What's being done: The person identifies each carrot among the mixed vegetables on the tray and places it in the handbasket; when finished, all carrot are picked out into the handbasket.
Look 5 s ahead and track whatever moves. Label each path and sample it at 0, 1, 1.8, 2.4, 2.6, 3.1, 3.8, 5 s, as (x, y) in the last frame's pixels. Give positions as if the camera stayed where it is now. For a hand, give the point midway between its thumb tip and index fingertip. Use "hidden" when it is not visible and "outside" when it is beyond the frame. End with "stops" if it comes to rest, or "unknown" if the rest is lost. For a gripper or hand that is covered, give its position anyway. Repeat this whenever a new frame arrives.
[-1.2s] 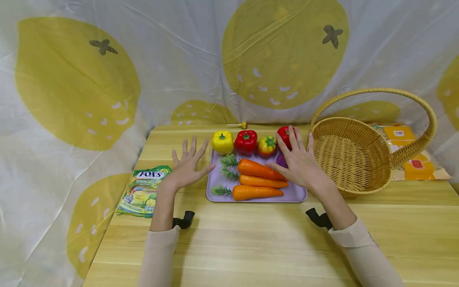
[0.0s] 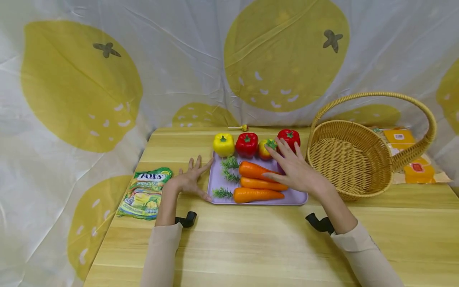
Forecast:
dark orange carrot with green top: (258, 171) (258, 171) (262, 170) (310, 151) (332, 148) (356, 145) (357, 139) (344, 145)
right hand: (260, 161) (243, 169) (248, 167) (298, 147) (317, 144) (340, 140) (341, 130) (330, 139)

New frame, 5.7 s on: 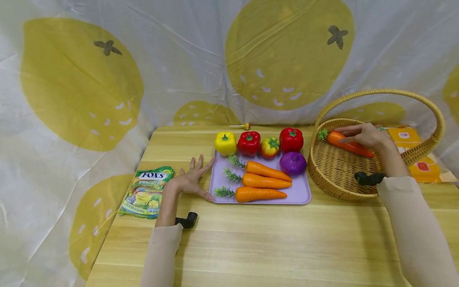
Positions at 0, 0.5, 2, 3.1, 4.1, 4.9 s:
right hand: (332, 136) (333, 132) (264, 161) (247, 165) stops

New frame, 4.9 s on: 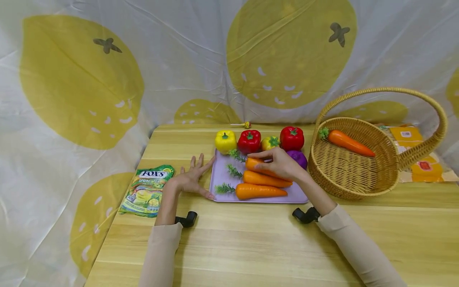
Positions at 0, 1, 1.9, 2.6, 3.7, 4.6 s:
orange carrot with green top: (268, 168) (311, 152) (360, 145) (370, 140) (351, 152) (349, 155)
right hand: (247, 162) (292, 144) (341, 135) (346, 128) (330, 142) (330, 146)

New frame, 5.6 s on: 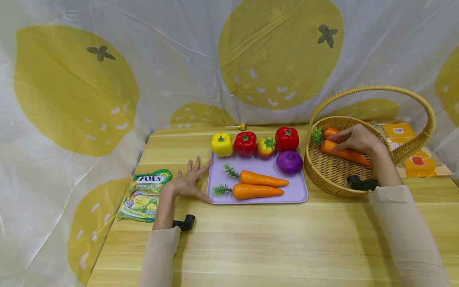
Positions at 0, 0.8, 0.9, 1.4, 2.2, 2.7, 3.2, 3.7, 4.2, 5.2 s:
right hand: (327, 144) (327, 144) (326, 144) (325, 140) (320, 143) (285, 156) (255, 167) (244, 173) (242, 176) (241, 177)

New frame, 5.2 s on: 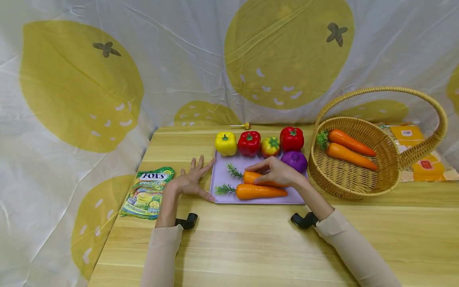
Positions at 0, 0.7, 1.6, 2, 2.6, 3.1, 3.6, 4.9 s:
orange carrot with green top: (265, 179) (267, 176) (288, 163) (314, 153) (354, 148) (380, 145) (369, 135) (354, 145)
right hand: (245, 177) (248, 173) (269, 156) (296, 146) (336, 140) (358, 134) (347, 123) (334, 137)

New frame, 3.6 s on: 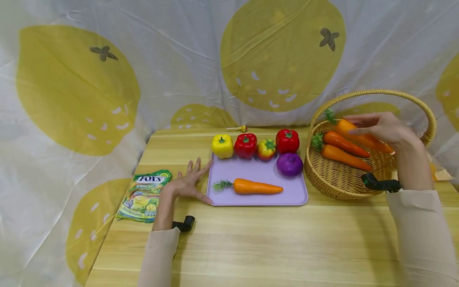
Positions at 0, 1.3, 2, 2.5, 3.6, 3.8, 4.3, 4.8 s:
orange carrot with green top: (362, 136) (348, 146) (345, 156) stops
right hand: (341, 125) (328, 138) (325, 149) (327, 147) (327, 146) (328, 141) (330, 137) (308, 151)

